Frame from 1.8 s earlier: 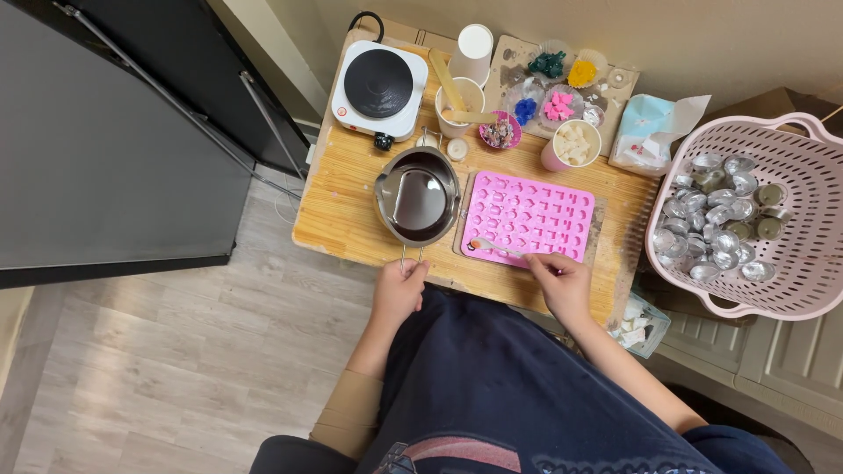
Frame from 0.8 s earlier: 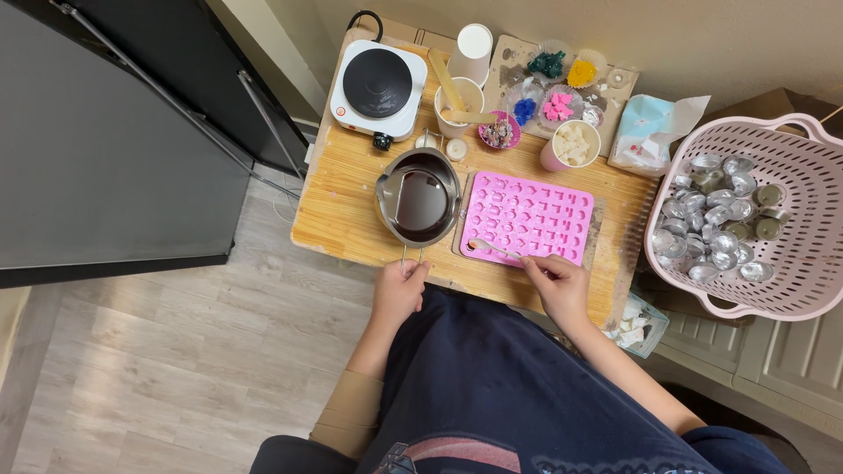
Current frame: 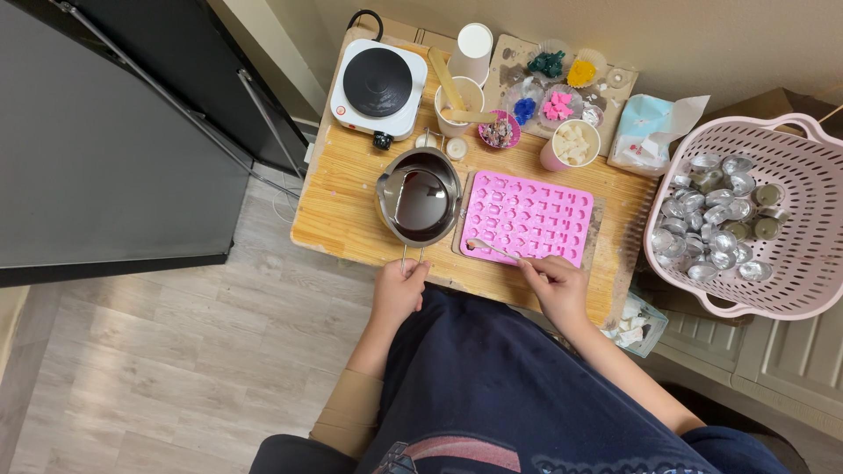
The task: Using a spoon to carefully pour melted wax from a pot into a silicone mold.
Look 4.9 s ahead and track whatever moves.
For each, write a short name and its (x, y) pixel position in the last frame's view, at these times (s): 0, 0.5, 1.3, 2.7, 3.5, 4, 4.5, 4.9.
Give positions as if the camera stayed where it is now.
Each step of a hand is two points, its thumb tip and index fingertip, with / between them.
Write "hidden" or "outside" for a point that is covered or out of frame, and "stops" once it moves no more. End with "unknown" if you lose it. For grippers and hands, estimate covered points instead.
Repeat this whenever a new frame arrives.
metal melting pot: (419, 196) (425, 199) (436, 200) (419, 195) (421, 196) (422, 197) (421, 197) (430, 200)
small clear spoon: (498, 252) (503, 228) (472, 211) (506, 237) (504, 241) (501, 239) (502, 235) (480, 209)
right hand: (524, 264)/(526, 262) (537, 238)/(535, 242) (505, 211)/(503, 219) (545, 242)/(538, 246) (534, 242)/(534, 251) (522, 244)/(526, 246) (524, 244)/(529, 244) (511, 218)/(514, 218)

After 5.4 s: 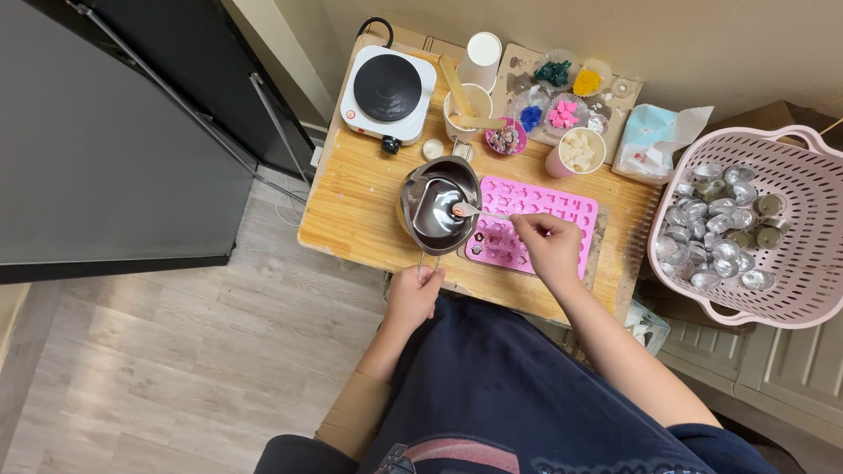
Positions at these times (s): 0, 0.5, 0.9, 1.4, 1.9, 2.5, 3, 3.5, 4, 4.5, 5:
small clear spoon: (483, 213) (502, 226) (511, 242) (510, 244) (509, 244) (504, 248) (498, 221) (486, 220) (499, 227) (510, 243) (507, 245)
right hand: (515, 218)/(516, 223) (540, 234)/(536, 239) (545, 249)/(542, 257) (537, 252)/(538, 254) (534, 254)/(536, 252) (524, 263)/(526, 261) (530, 234)/(533, 235) (515, 229)/(517, 231) (539, 236)/(534, 241) (537, 252)/(538, 252) (530, 258)/(532, 256)

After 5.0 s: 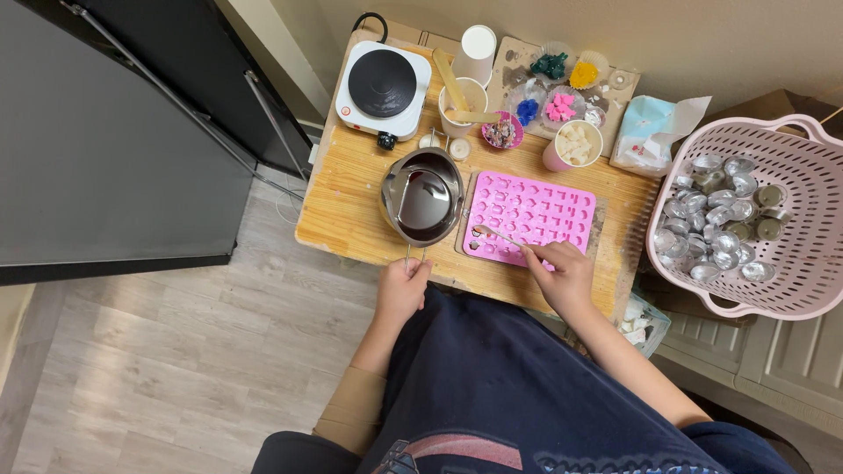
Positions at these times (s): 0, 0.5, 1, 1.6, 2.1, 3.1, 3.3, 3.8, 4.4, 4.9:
small clear spoon: (503, 237) (501, 241) (481, 210) (473, 212) (493, 219) (506, 236) (506, 236) (505, 236) (500, 228) (501, 215)
right hand: (527, 250)/(529, 248) (523, 256)/(525, 253) (509, 221)/(512, 219) (503, 219)/(503, 221) (530, 229)/(527, 234) (532, 247)/(534, 246) (531, 247)/(533, 246) (531, 247)/(532, 245) (520, 242)/(523, 240) (526, 230)/(528, 229)

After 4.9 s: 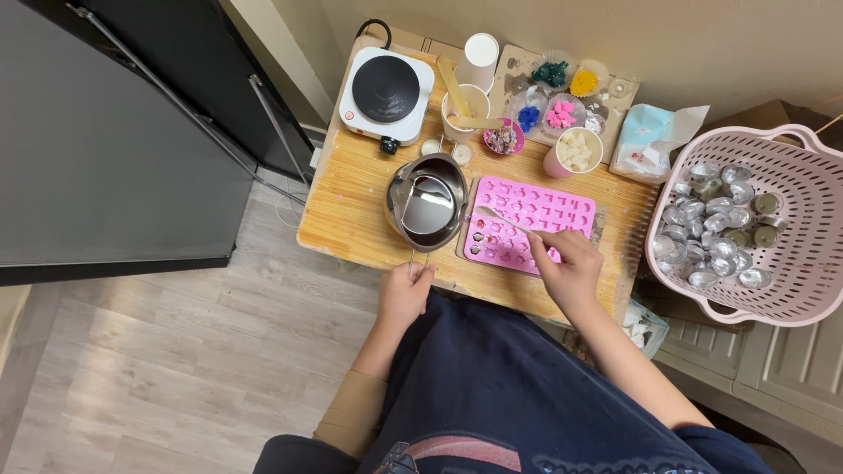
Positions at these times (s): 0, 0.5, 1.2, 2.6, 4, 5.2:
metal melting pot: (428, 203) (444, 203) (447, 202) (424, 199) (425, 200) (443, 206)
small clear spoon: (507, 221) (484, 206) (481, 212) (511, 233) (507, 234) (491, 215)
right hand: (531, 236)/(534, 235) (515, 215)/(516, 213) (520, 216)/(515, 222) (543, 241)/(540, 245) (531, 243)/(534, 243) (519, 227)/(522, 226)

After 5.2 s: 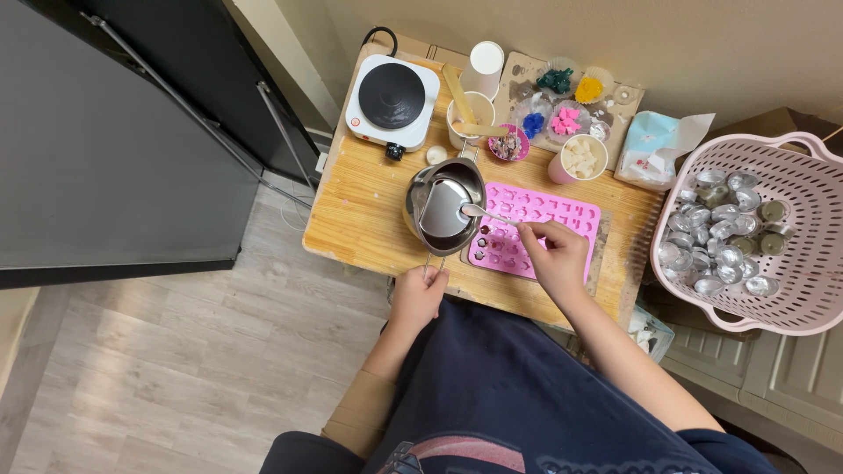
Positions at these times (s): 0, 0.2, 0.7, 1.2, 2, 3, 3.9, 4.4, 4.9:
small clear spoon: (493, 216) (491, 217) (504, 222) (517, 235) (509, 235) (505, 214) (482, 214) (480, 216) (493, 215)
right hand: (521, 228)/(524, 227) (521, 227)/(523, 227) (542, 231)/(537, 237) (546, 243)/(544, 246) (535, 246)/(536, 244) (541, 226)/(539, 227) (517, 216)/(514, 225) (515, 217)/(512, 227) (532, 220)/(525, 227)

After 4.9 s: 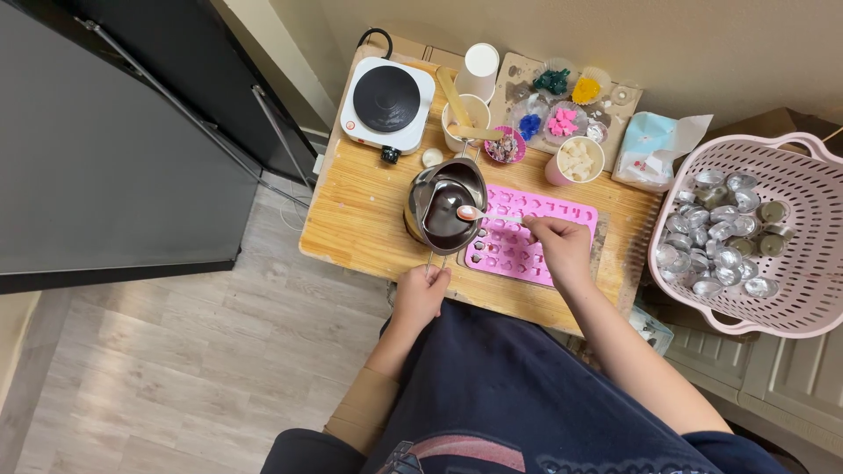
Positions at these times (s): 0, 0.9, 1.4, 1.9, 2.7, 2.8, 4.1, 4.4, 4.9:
metal melting pot: (447, 205) (430, 203) (431, 202) (432, 203) (438, 203) (440, 204) (430, 201) stops
small clear spoon: (491, 216) (515, 226) (511, 225) (507, 229) (496, 211) (491, 209) (515, 225) stops
right hand: (530, 221)/(524, 228) (545, 232)/(543, 239) (536, 231)/(539, 233) (524, 243)/(529, 242) (526, 224)/(529, 223) (520, 222)/(523, 220) (547, 231)/(544, 240) stops

